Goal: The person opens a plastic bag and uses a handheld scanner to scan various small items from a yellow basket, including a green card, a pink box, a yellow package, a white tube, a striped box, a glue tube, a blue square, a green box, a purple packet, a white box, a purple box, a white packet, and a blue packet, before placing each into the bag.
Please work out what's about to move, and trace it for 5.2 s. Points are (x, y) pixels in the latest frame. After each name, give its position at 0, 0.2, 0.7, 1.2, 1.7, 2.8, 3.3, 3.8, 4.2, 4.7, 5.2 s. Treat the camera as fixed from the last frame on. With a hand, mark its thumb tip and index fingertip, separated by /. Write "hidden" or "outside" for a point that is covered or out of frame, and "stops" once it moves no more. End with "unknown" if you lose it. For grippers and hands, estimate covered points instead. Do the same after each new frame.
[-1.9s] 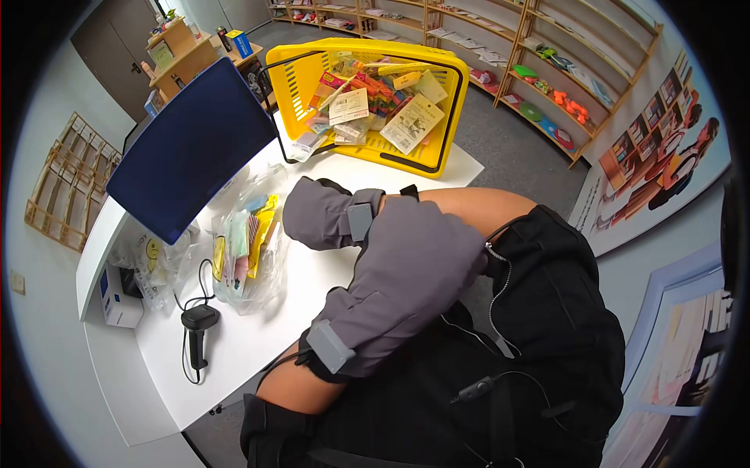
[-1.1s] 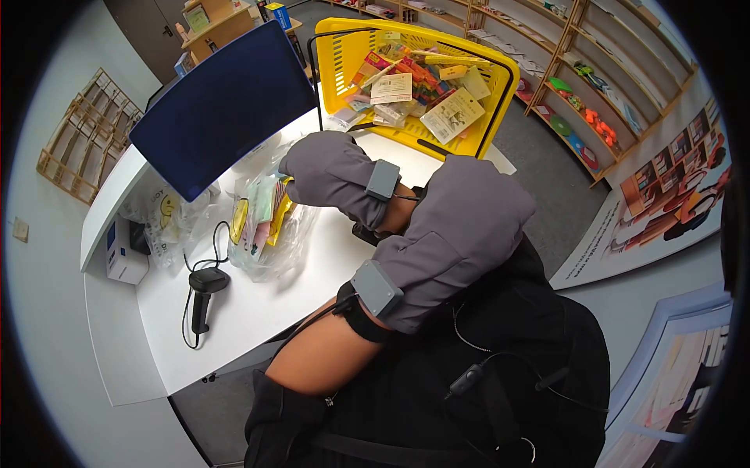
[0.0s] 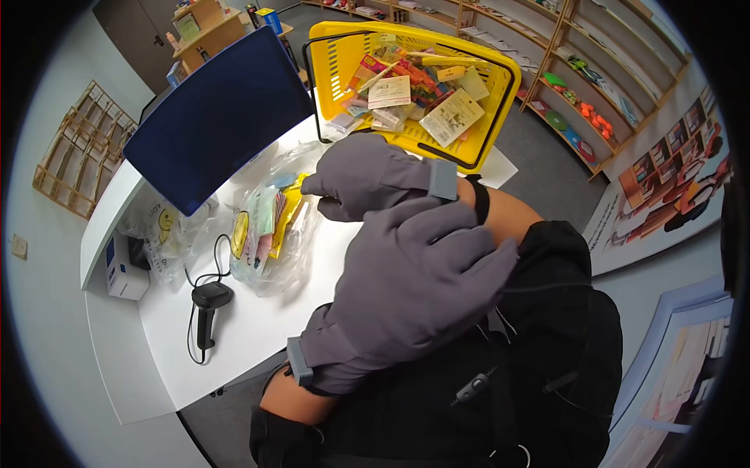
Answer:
black handheld barcode scanner: (211, 303) (211, 303) (211, 303) (211, 303) (211, 303) (211, 303) (211, 303) (211, 303) (209, 300) (216, 334) (311, 304)
red and white carded pack: (389, 92) (389, 92) (389, 92) (389, 92) (389, 92) (381, 91) (399, 73) (355, 192) (355, 208) (346, 222) (358, 254)
left hand: (489, 293)/(507, 252) (460, 279)/(484, 251) (294, 284)/(291, 261) (262, 314)/(257, 300) (262, 311)/(257, 300) (261, 310)/(255, 295) (263, 310)/(259, 298) (251, 317)/(242, 306) (209, 316)/(193, 307) (237, 328)/(224, 321) (319, 311)/(308, 301)
right hand: (329, 201)/(317, 191) (333, 196)/(322, 189) (361, 178)/(352, 170) (387, 96)/(383, 74) (383, 102)/(385, 94) (394, 103)/(387, 90) (411, 85)/(407, 79) (370, 190)/(362, 193) (369, 206)/(361, 205) (364, 215)/(356, 212) (370, 241)/(369, 235)

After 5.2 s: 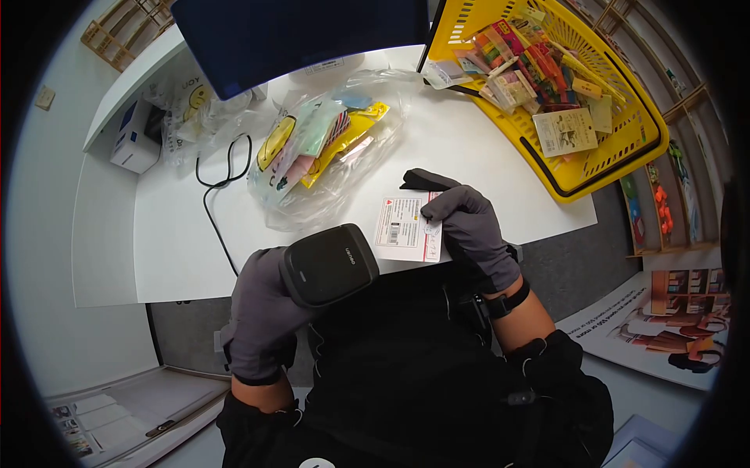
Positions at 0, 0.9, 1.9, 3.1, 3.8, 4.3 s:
black handheld barcode scanner: (328, 267) (284, 257) (211, 269) (194, 239) (259, 196) (292, 215)
red and white carded pack: (408, 228) (407, 243) (362, 109) stops
purple checkered box: (511, 90) (511, 90) (511, 90) (502, 89) (426, 143) (403, 178)
left hand: (336, 285)/(327, 266) (303, 276)/(292, 252) (226, 288)/(218, 271) (209, 259)/(204, 247) (278, 223)/(265, 195) (304, 242)/(298, 214)
right hand: (431, 222)/(434, 216) (426, 229)/(418, 213) (369, 109)/(358, 116) (510, 99)/(524, 77) (453, 141)/(431, 135) (424, 197)/(409, 164)

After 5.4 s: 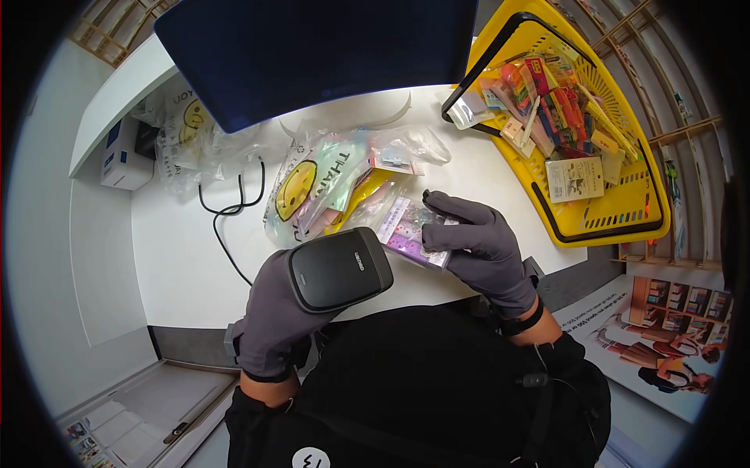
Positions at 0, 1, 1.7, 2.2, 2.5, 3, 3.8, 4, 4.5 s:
black handheld barcode scanner: (339, 270) (290, 281) (276, 273) (281, 279) (277, 277) (342, 287) (276, 274) (233, 269) (225, 249)
clear smiley plastic bag of goods: (334, 187) (334, 187) (334, 187) (334, 187) (334, 187) (334, 187) (334, 187) (319, 192) (327, 185)
purple checkered box: (416, 232) (301, 180) stops
thin white tube: (531, 121) (531, 121) (531, 121) (535, 123) (532, 132) (386, 257) (325, 167) hidden hidden
left hand: (350, 288)/(340, 259) (309, 313)/(291, 272) (296, 298)/(278, 264) (302, 301)/(286, 271) (303, 301)/(286, 271) (347, 314)/(341, 291) (297, 300)/(281, 275) (246, 290)/(234, 281) (229, 263)/(214, 255)
right hand: (434, 257)/(427, 239) (331, 202)/(325, 170) (515, 156)/(533, 122) (526, 147)/(529, 136) (546, 171)/(543, 152) (418, 270)/(403, 243) (360, 171)/(328, 151) (336, 169)/(306, 148) (371, 164)/(385, 115)

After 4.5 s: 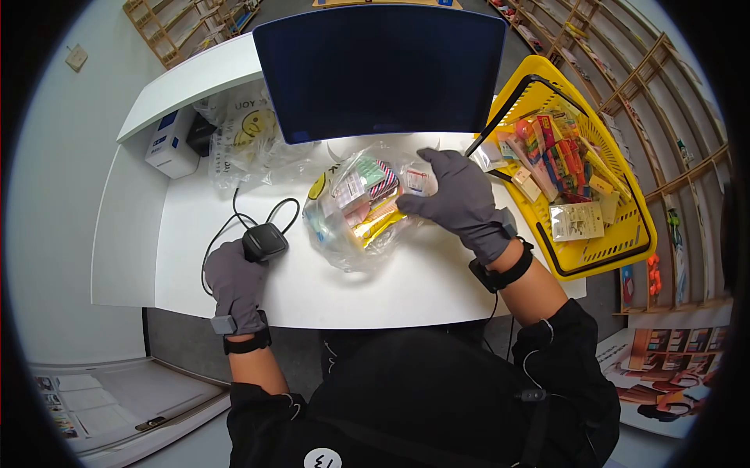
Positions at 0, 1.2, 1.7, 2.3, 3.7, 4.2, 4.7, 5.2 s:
black handheld barcode scanner: (262, 243) (279, 247) (279, 247) (279, 247) (275, 247) (274, 247) (393, 287) (388, 302)
clear smiley plastic bag of goods: (361, 208) (380, 181) (393, 212) stops
small beige box: (526, 185) (526, 185) (526, 185) (526, 185) (519, 181) (525, 195) (490, 229) (437, 253)
left hand: (263, 257)/(250, 248) (241, 153)/(270, 152) (297, 181)/(313, 187) (251, 265)/(236, 246) (256, 262)/(249, 256) (251, 267)/(247, 259) (361, 308)/(355, 285) (380, 320)/(379, 291)
right hand: (408, 187)/(423, 150) (495, 91)/(461, 90) (481, 160)/(467, 155) (539, 202)/(556, 180) (516, 198)/(532, 184) (526, 202)/(532, 197) (497, 242)/(478, 213) (440, 273)/(421, 245)

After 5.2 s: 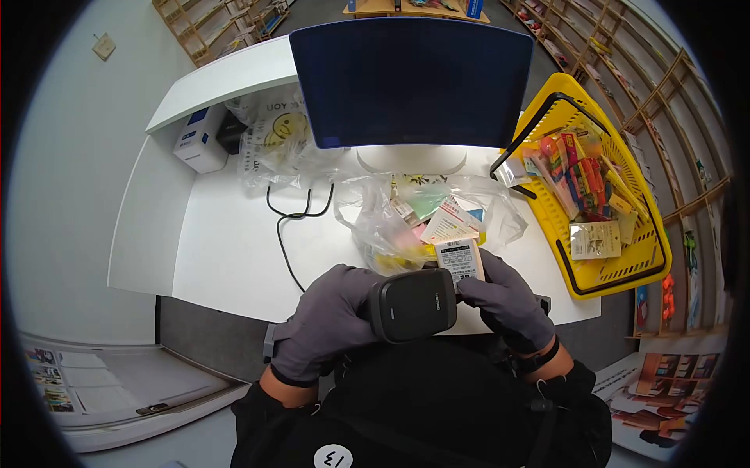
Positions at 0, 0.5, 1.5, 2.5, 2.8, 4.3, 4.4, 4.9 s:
black handheld barcode scanner: (412, 305) (357, 290) (357, 277) (362, 281) (352, 284) (409, 296) (411, 299) (389, 295)
small beige box: (459, 263) (450, 241) (401, 202) (401, 202) (401, 202) (401, 202) (401, 202) hidden
white translucent packet: (513, 171) (513, 171) (513, 171) (559, 186) (551, 209) (454, 220) (430, 220) (415, 210)
left hand: (400, 324)/(401, 296) (353, 308)/(349, 284) (327, 299)/(325, 286) (332, 301)/(320, 280) (317, 297)/(296, 273) (385, 311)/(382, 288) (384, 312)/(382, 289) (368, 317)/(362, 285)
right hand: (461, 283)/(445, 255) (457, 268)/(441, 233) (539, 204)/(543, 179) (584, 195)/(572, 186) (587, 214)/(573, 204) (479, 238)/(472, 200) (459, 232)/(446, 195) (452, 225)/(427, 204)

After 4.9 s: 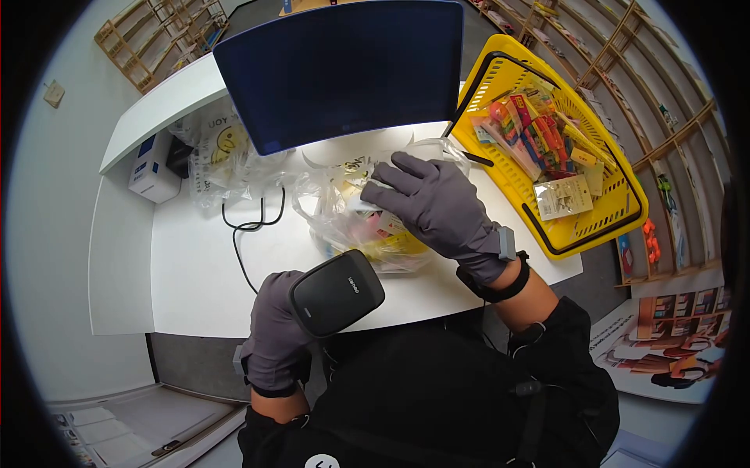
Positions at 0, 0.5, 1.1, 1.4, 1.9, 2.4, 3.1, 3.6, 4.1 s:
black handheld barcode scanner: (336, 294) (316, 291) (304, 284) (296, 284) (292, 286) (315, 289) (328, 284) (315, 280) (312, 282)
white translucent packet: (366, 199) (390, 205) (386, 200) stops
blue packet with metal hook: (562, 197) (562, 197) (558, 186) (554, 188) (565, 190) (450, 221) (425, 228) (423, 224) (393, 191)
left hand: (335, 317)/(321, 286) (320, 303)/(309, 287) (312, 299)/(303, 280) (308, 296)/(296, 280) (300, 298)/(283, 278) (315, 308)/(294, 277) (329, 300)/(319, 284) (327, 298)/(317, 282) (321, 300)/(312, 282)
right hand: (402, 208)/(371, 191) (446, 227)/(417, 202) (542, 202)/(583, 172) (532, 203)/(573, 180) (570, 208)/(576, 189) (501, 241)/(472, 197) (471, 243)/(442, 203) (469, 242)/(444, 199) (427, 222)/(410, 178)

